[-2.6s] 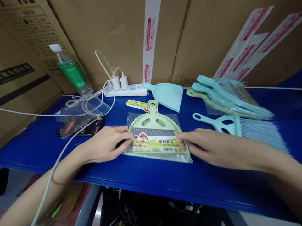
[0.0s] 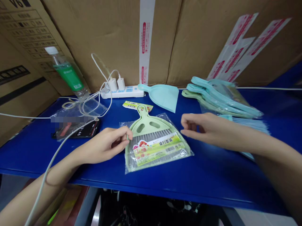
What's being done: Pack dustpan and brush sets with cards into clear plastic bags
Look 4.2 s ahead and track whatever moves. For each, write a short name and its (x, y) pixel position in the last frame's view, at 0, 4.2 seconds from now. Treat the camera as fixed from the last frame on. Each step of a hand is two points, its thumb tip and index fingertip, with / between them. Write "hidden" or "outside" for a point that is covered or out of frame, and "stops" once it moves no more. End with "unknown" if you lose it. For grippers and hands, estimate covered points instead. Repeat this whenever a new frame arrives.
left hand: (128, 140)/(130, 145) (142, 133)/(150, 126)

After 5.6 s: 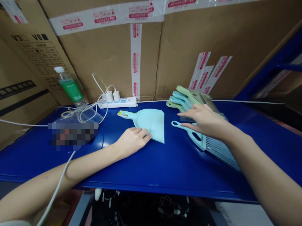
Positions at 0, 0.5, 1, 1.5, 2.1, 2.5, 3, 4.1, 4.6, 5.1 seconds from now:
light blue dustpan: (150, 122) (143, 129) (146, 138) (149, 146) (151, 150) (152, 149) (151, 151) stops
light blue hand brush: (204, 141) (201, 141) (187, 142) (165, 143) (153, 146) (152, 146) (152, 148) stops
left hand: (143, 135)/(146, 136) (135, 143)/(141, 144) (142, 162)/(153, 161) (130, 134)/(132, 132) (131, 133)/(137, 131) (128, 133)/(137, 130) (133, 134)/(138, 137) (136, 139)/(139, 139) stops
right hand: (178, 123)/(175, 118) (180, 126)/(173, 124) (168, 126)/(157, 121) (147, 135)/(136, 131) (136, 140)/(128, 138) (140, 140)/(132, 129) (139, 143)/(131, 127) (138, 142)/(129, 129) stops

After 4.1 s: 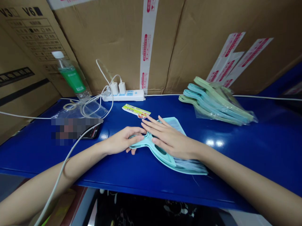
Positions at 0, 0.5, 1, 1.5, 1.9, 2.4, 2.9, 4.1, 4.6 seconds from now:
light blue dustpan: (169, 154) (169, 154) (170, 155) (170, 153) (168, 150) (165, 147) stops
light blue hand brush: (169, 151) (169, 151) (169, 151) (169, 151) (165, 147) (161, 146) stops
left hand: (148, 137)/(150, 137) (147, 138)/(149, 136) (145, 139)/(148, 136) (145, 139)/(151, 136) (143, 137)/(149, 135) (141, 133)/(146, 134) stops
right hand: (149, 141)/(138, 125) (149, 140)/(138, 125) (148, 141)/(137, 126) (153, 140)/(144, 124) (160, 128)/(152, 121) (166, 123)/(166, 127) (166, 123)/(169, 128) (177, 119)/(171, 124) (178, 118)/(172, 123)

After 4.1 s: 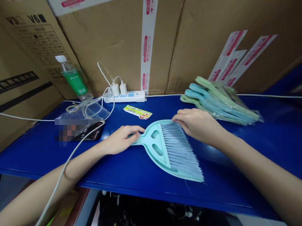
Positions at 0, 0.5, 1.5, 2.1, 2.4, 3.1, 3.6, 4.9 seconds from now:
colorful label card: (138, 112) (138, 112) (138, 112) (138, 112) (136, 112) (177, 128) (182, 150) (180, 148)
right hand: (179, 119)/(173, 124) (179, 118)/(174, 123) (180, 120)/(179, 125) (156, 114)/(153, 115) (148, 116)/(142, 118) (182, 137)/(194, 146) (181, 163)/(168, 128) (176, 141)/(166, 123)

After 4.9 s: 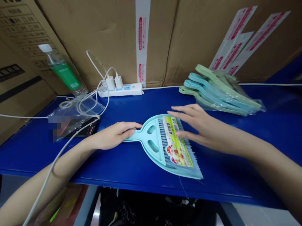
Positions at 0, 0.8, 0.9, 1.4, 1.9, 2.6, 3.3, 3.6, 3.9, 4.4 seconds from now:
light blue dustpan: (164, 144) (166, 143) (168, 143) (170, 140) (178, 131) (184, 130) (180, 133) stops
light blue hand brush: (161, 141) (164, 141) (165, 140) (167, 138) (175, 128) (180, 127) (176, 131) stops
colorful label card: (177, 142) (180, 144) (182, 143) (185, 141) (195, 132) (201, 132) (194, 134) (193, 135) (192, 136) (195, 136)
clear plastic bag: (75, 112) (69, 113) (69, 113) (70, 113) (79, 125) (128, 127) (125, 125) (124, 126) (128, 125) (133, 127)
left hand: (136, 130)/(144, 128) (96, 112)/(100, 112) (95, 116)/(98, 117) (94, 116)/(97, 117) (104, 115)/(108, 116) (139, 148)/(147, 146) (130, 143)/(136, 147) (121, 151)/(126, 159) (130, 148)/(134, 153) (141, 152)/(144, 154)
right hand: (173, 134)/(163, 117) (172, 112)/(170, 120) (174, 112)/(172, 119) (177, 110)/(173, 119) (188, 101)/(183, 110) (190, 102)/(187, 110) (189, 106)/(185, 115) (187, 107)/(183, 115) (186, 107)/(183, 116) (191, 103)/(187, 113)

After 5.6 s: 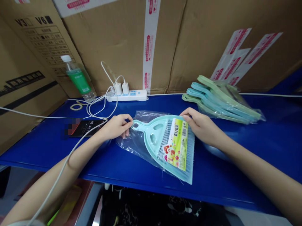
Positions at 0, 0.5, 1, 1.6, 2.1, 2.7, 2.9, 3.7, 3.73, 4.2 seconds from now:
light blue dustpan: (163, 142) (161, 140) (159, 130) (159, 130) (157, 130) (152, 131) (152, 131) (149, 130) stops
light blue hand brush: (161, 139) (158, 137) (157, 128) (157, 129) (155, 128) (150, 130) (150, 130) (147, 129) (147, 129) (147, 127)
colorful label card: (176, 144) (173, 144) (176, 132) (173, 132) (170, 131) (165, 134) (163, 136) (161, 133) stops
clear plastic bag: (149, 143) (149, 142) (152, 133) (153, 132) (153, 133) (160, 137) (160, 137) (158, 138) (158, 137) (162, 138)
left hand: (133, 123)/(133, 127) (129, 123)/(132, 127) (125, 122)/(129, 125) (125, 122)/(128, 126) (124, 122)/(127, 125) (119, 118)/(124, 122) (119, 118)/(124, 122) (119, 117)/(124, 119) (119, 117)/(124, 119) (153, 154)/(157, 148)
right hand: (182, 115)/(181, 120) (178, 120)/(171, 115) (178, 124)/(174, 109) (171, 134)/(164, 121) (176, 124)/(173, 108) (173, 127)/(171, 123) (169, 130)/(163, 122) (174, 129)/(169, 121) (174, 129)/(169, 122) (175, 118)/(169, 115)

